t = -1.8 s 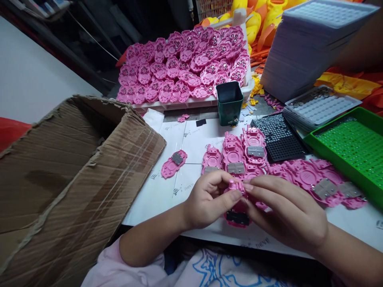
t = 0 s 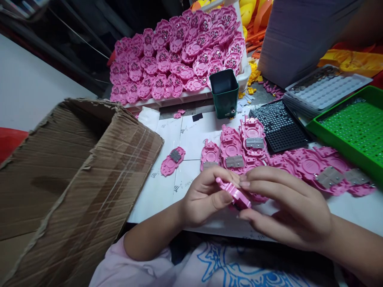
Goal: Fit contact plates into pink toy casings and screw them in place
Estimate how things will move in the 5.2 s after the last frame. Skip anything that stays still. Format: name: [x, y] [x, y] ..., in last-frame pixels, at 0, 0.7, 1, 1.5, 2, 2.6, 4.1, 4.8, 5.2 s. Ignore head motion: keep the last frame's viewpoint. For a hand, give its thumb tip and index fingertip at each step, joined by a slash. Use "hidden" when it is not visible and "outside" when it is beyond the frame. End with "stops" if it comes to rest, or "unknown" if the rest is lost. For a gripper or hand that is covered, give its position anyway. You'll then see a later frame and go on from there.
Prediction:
pink toy casing with contact plate: [235, 196] [241, 198] [241, 200] [241, 207] [243, 214] [239, 199] [210, 159] [207, 165] [207, 165]
pink toy casing with contact plate: [173, 161] [173, 161] [173, 161] [173, 161] [173, 161] [173, 161] [173, 161] [175, 159] [183, 152]
left hand: [230, 198]/[236, 188] [239, 210]/[235, 202] [238, 209]/[229, 205] [233, 215]/[223, 214] [234, 218]/[221, 223] [241, 217]/[238, 197] [208, 140]/[203, 131] [184, 166]/[173, 154] [189, 156]/[179, 149]
right hand: [243, 209]/[241, 192] [245, 203]/[239, 201] [241, 203]/[244, 210] [241, 211]/[242, 216] [240, 215]/[245, 225] [244, 204]/[237, 205] [240, 211]/[226, 182] [242, 208]/[230, 201] [276, 105]/[278, 111]

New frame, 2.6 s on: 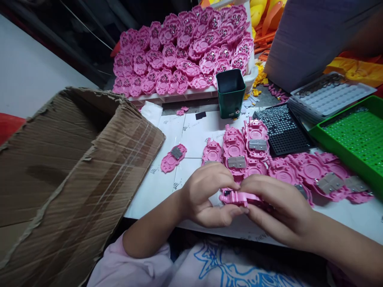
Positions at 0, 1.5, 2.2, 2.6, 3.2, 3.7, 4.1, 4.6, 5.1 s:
pink toy casing with contact plate: [241, 199] [213, 157] [209, 163] stops
pink toy casing with contact plate: [174, 158] [174, 158] [176, 155] [185, 149] [169, 137] [160, 146] [208, 150] [216, 155] [220, 161]
left hand: [244, 217]/[241, 196] [211, 138]/[206, 129] [184, 163]/[174, 150] [190, 153]/[181, 145] [195, 143]/[177, 132] [185, 138]/[178, 138] [208, 151]/[199, 130] [216, 160]/[204, 143] [215, 169]/[204, 151]
right hand: [246, 204]/[240, 204] [242, 211]/[230, 181] [244, 208]/[233, 200] [284, 107]/[285, 113] [264, 91]/[269, 95] [247, 130]/[249, 130] [246, 152]/[242, 156] [246, 154]/[243, 159] [248, 155]/[244, 158]

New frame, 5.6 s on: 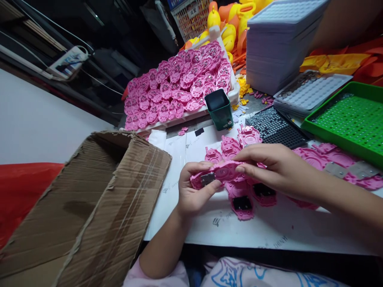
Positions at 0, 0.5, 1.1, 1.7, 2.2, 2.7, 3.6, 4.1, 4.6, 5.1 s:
pink toy casing with contact plate: [217, 174] [219, 179] [193, 145] [169, 127] [180, 142] [204, 177] [213, 163] [222, 188] [235, 196] [235, 196]
left hand: [217, 184]/[206, 169] [222, 190]/[212, 176] [192, 148]/[184, 142] [168, 126]/[174, 126] unknown
right hand: [238, 167]/[233, 169] [240, 171]/[243, 180] [243, 151]/[232, 141] [247, 145]/[246, 153] [251, 143]/[246, 153] [235, 173]/[230, 158] [253, 170]/[246, 167] [243, 174]/[241, 171] [240, 177]/[236, 177] [240, 183]/[231, 179]

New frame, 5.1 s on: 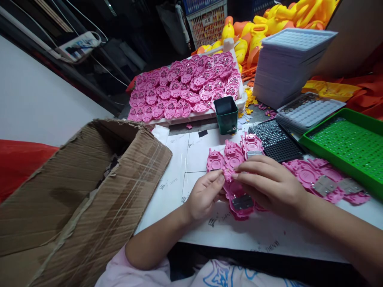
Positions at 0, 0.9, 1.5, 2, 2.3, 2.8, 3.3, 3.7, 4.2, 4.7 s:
pink toy casing with contact plate: [238, 195] [232, 198] [227, 200] [226, 201] [226, 202] [224, 204] [218, 211] [221, 193] [221, 180] outside
left hand: [225, 177]/[234, 183] [228, 188]/[241, 181] [225, 191]/[229, 190] [224, 188]/[229, 190] [222, 194]/[229, 191] [217, 195]/[227, 196] [214, 195]/[222, 203] [211, 169]/[225, 169] [214, 168]/[213, 157] outside/[295, 235]
right hand: [243, 184]/[236, 179] [242, 199]/[235, 193] [240, 203]/[236, 192] [241, 207]/[231, 196] [243, 207]/[234, 205] [247, 191]/[239, 194] [249, 191]/[240, 194] [249, 180]/[243, 179] [231, 213]/[222, 201] outside

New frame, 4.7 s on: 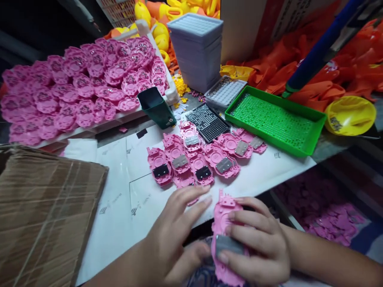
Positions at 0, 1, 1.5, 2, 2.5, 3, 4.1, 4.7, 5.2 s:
pink toy casing with contact plate: [229, 239] [243, 185] [247, 185] [249, 187] stops
blue electric screwdriver: [323, 48] [323, 48] [344, 26] [358, 7] outside outside [299, 11] [297, 11] [295, 12]
left hand: [202, 246]/[209, 199] [239, 208]/[252, 201] [251, 211]/[261, 205] [256, 211]/[263, 208] [250, 205]/[259, 204] [250, 208]/[260, 204] [249, 207]/[256, 208] [251, 204]/[256, 208] [250, 203]/[256, 208]
right hand: [231, 253]/[222, 256] [306, 147]/[309, 136] [320, 66]/[312, 73] [302, 54]/[324, 37] [303, 13]/[285, 34] [259, 15]/[260, 17] [266, 40]/[270, 42] [266, 43]/[270, 44] [264, 44]/[268, 47]

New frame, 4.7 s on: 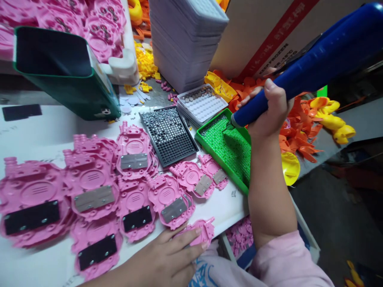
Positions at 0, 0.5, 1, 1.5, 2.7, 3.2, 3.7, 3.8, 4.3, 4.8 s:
blue electric screwdriver: [305, 70] [304, 70] [300, 70] [297, 72] [297, 72] [296, 72] [294, 73] [293, 74] stops
left hand: [195, 269]/[200, 271] [194, 269]/[200, 272] [193, 280]/[200, 273] [194, 279]/[199, 273] [192, 283]/[199, 274] [192, 283]/[198, 277] [192, 281]/[199, 275] [193, 281]/[199, 275] [191, 278]/[201, 273] [194, 277]/[200, 273]

